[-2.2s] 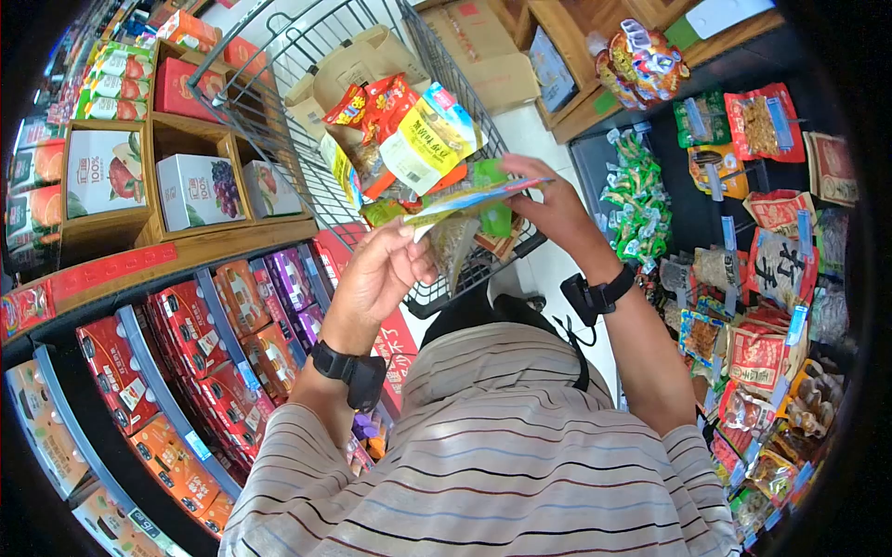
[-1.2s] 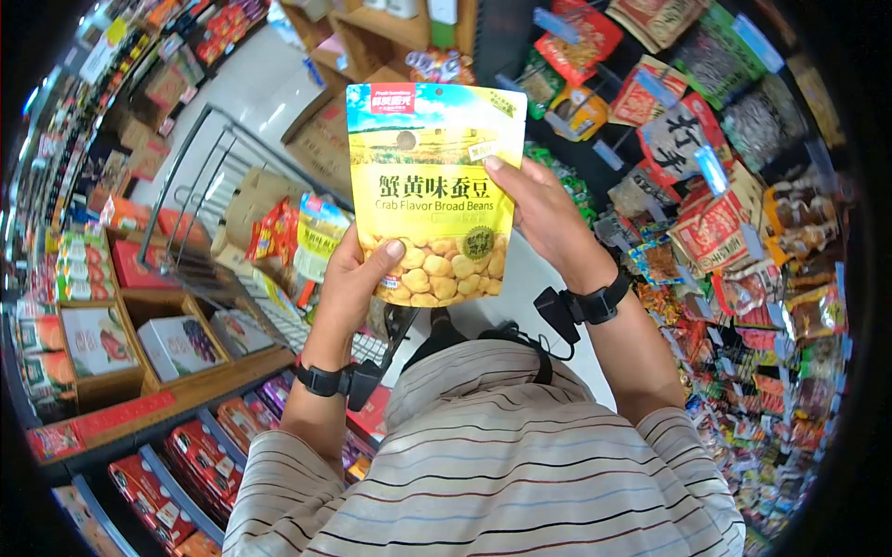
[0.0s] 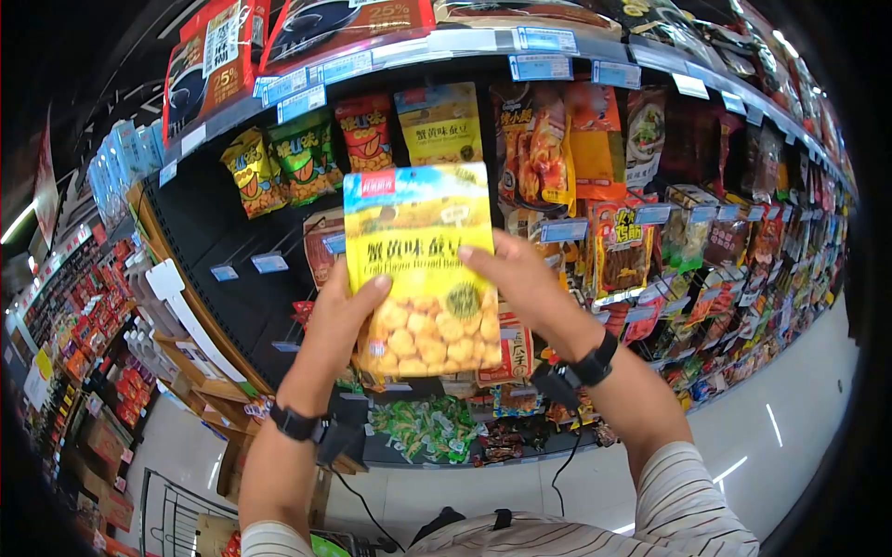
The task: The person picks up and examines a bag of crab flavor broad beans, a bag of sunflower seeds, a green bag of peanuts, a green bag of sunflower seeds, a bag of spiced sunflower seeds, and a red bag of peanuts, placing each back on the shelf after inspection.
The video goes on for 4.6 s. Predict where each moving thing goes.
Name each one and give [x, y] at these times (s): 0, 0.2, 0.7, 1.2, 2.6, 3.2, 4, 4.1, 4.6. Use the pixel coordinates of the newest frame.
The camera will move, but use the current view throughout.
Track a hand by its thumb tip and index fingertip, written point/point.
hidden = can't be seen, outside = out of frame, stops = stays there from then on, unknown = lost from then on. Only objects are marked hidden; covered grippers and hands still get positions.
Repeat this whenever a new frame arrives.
yellow bag of crab flavor broad beans: [422, 267] [436, 196] [440, 149] [435, 152] [444, 147] stops
left hand: [385, 277]/[385, 252] [398, 193]/[397, 184] [397, 135]/[401, 134] [396, 141]/[399, 140] [399, 150]/[397, 156] [353, 504]/[361, 511] outside outside outside
right hand: [462, 250]/[447, 244] [472, 176]/[460, 176] [471, 118]/[458, 123] [464, 121]/[452, 126] [477, 235]/[470, 221] [372, 453]/[371, 458] outside outside outside

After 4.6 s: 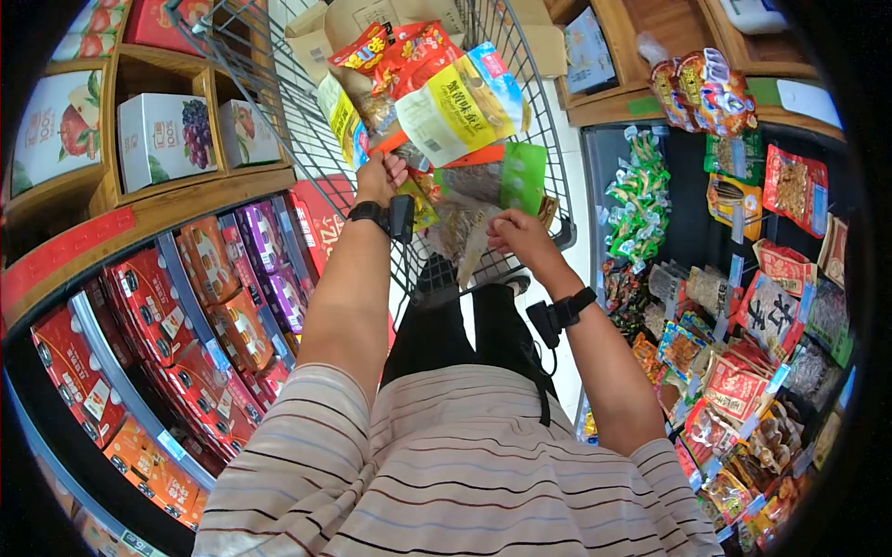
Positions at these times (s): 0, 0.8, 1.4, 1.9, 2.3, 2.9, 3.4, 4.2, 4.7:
orange-topped clear bag of sunflower seeds: [382, 125] [354, 102] [362, 145] [449, 276] [609, 330] [743, 393] [740, 412] [674, 355] [683, 322]
left hand: [378, 151]/[388, 154] [333, 113]/[342, 115] [308, 162]/[325, 176] [335, 286]/[365, 317] [475, 368]/[504, 285] [697, 430]/[713, 370] [709, 429]/[722, 392] [694, 343]/[688, 336] [701, 311]/[694, 301]
right hand: [496, 221]/[490, 225] [456, 171]/[459, 155] [453, 144]/[454, 130] [472, 280]/[461, 208] [674, 333]/[625, 313] [768, 410]/[764, 383] [756, 436]/[755, 410] [689, 369]/[684, 359] [697, 340]/[694, 333]

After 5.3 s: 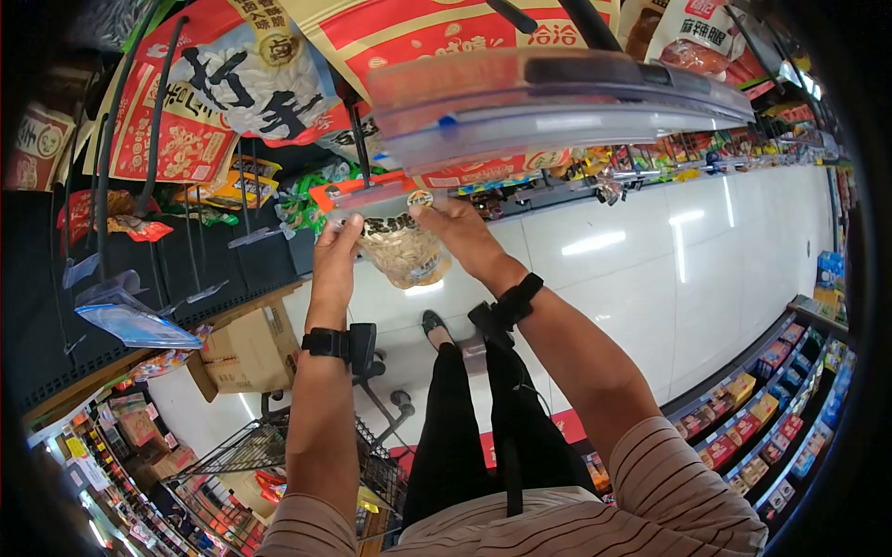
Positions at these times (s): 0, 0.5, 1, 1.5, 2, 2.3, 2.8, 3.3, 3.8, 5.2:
orange-topped clear bag of sunflower seeds: [396, 231] [387, 223] [382, 207] [381, 170] [380, 135] stops
green bag of peanuts: hidden hidden hidden hidden hidden hidden [293, 441] [293, 441] [293, 441] [283, 466]
orange-topped clear bag of sunflower seeds: hidden hidden hidden hidden hidden hidden [263, 512] [276, 488] [270, 487] [257, 494]
left hand: [355, 216]/[361, 211] [350, 206]/[354, 199] [345, 186]/[352, 185] [337, 142]/[343, 143] [332, 178]/[329, 174] [387, 358]/[391, 348] [330, 502]/[340, 497] [315, 470]/[303, 466] [303, 488]/[299, 487] [287, 496]/[282, 492]
right hand: [415, 211]/[407, 214] [408, 201]/[403, 203] [405, 180]/[409, 170] [421, 198]/[423, 187] [430, 295]/[425, 279] [414, 354]/[412, 352] [350, 466]/[356, 462] [313, 500]/[319, 496] [298, 494]/[303, 490] [292, 490]/[297, 484]

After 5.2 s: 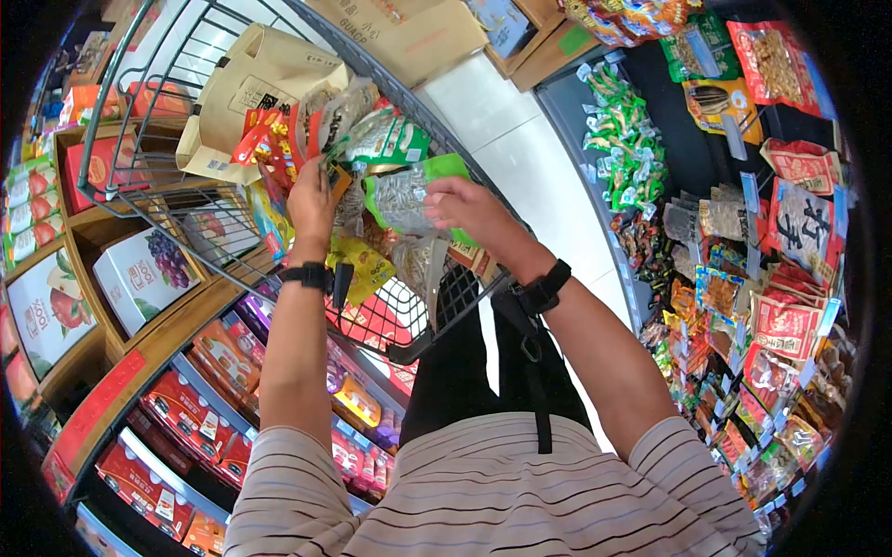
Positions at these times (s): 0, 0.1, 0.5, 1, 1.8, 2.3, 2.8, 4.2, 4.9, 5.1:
green bag of peanuts: [362, 136] [352, 143] [352, 213] [509, 281] [764, 332] [755, 284] [730, 278] [670, 82] stops
left hand: [325, 169]/[324, 156] [317, 178]/[316, 167] [304, 257]/[314, 232] [363, 329]/[415, 259] [780, 402]/[787, 361] [792, 309]/[788, 282] [759, 280]/[748, 259] [685, 63]/[670, 55] [680, 55]/[667, 49] [677, 52]/[661, 47]
right hand: [437, 197]/[427, 194] [433, 200]/[428, 191] [455, 192]/[453, 140] [624, 302]/[578, 278] [787, 399]/[772, 389] [786, 344]/[772, 328] [770, 324]/[754, 305] [701, 111]/[693, 102] [708, 102]/[701, 95] [703, 100]/[696, 92]

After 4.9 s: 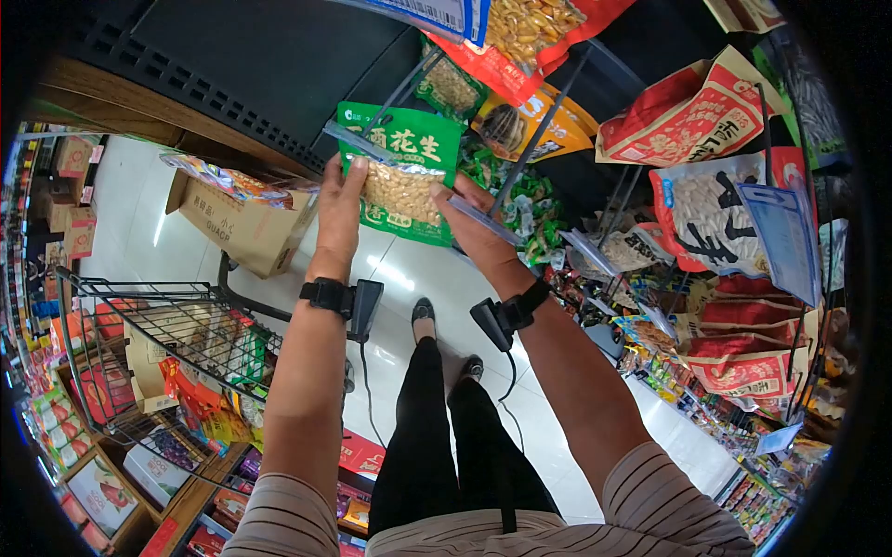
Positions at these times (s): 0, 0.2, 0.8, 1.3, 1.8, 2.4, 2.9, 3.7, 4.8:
green bag of peanuts: [400, 174] [404, 168] [419, 127] [442, 93] [445, 84] stops
green-topped bag of sunflower seeds: [269, 423] [269, 423] [269, 423] [269, 423] [269, 423] [269, 423] [269, 423] [267, 418] [262, 441]
left hand: [360, 158]/[363, 152] [365, 152]/[365, 147] [369, 236]/[352, 216] [395, 318]/[384, 293] [437, 416]/[440, 415] [421, 514]/[422, 515] [322, 510]/[329, 507] [305, 471]/[291, 462] [305, 480]/[301, 474]
right hand: [433, 187]/[427, 180] [436, 183]/[430, 173] [443, 145]/[443, 134] [462, 124]/[464, 124] [423, 344]/[422, 345] [429, 458]/[430, 456] [315, 487]/[316, 482] [292, 427]/[296, 410] [271, 444]/[279, 440]

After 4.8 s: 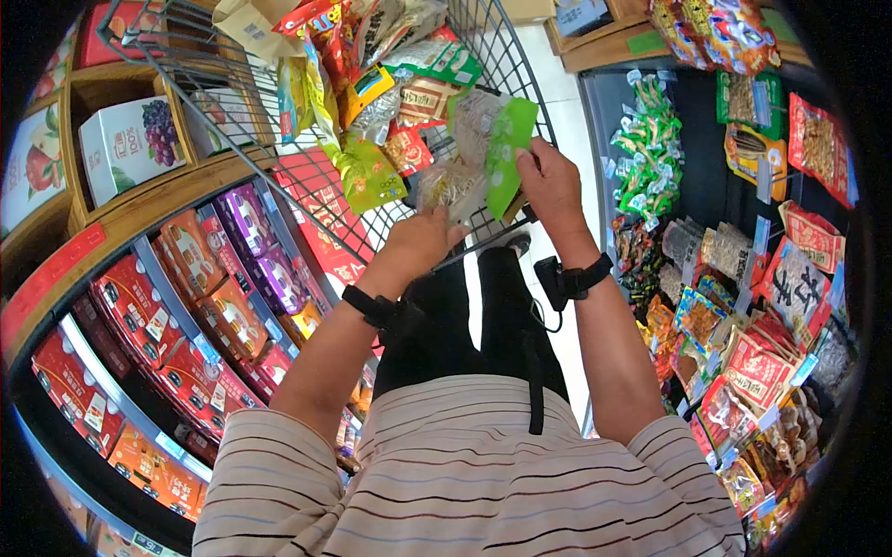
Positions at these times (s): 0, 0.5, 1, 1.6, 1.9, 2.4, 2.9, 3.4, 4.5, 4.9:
green-topped bag of sunflower seeds: [493, 142] [505, 140] [512, 142] [512, 147] [515, 154] [574, 253] hidden hidden hidden hidden
red bag of peanuts: [406, 149] [406, 149] [405, 154] [404, 161] [399, 131] [497, 190] [673, 317] [725, 341] [751, 372] [778, 308]
left hand: [452, 230]/[440, 221] [431, 154]/[434, 147] [417, 148]/[422, 144] [398, 155]/[404, 152] [376, 138]/[386, 124] [421, 122]/[409, 117] [671, 269]/[670, 244] [714, 310]/[715, 286] [753, 333]/[745, 294] [813, 269]/[805, 260]
right hand: [523, 153]/[527, 157] [536, 162]/[540, 162] [554, 173]/[551, 171] [544, 182]/[540, 183] [539, 190]/[533, 188] [626, 234]/[616, 186] [738, 351]/[722, 339] [767, 377]/[763, 363] [777, 381]/[774, 364] [811, 325]/[807, 310]

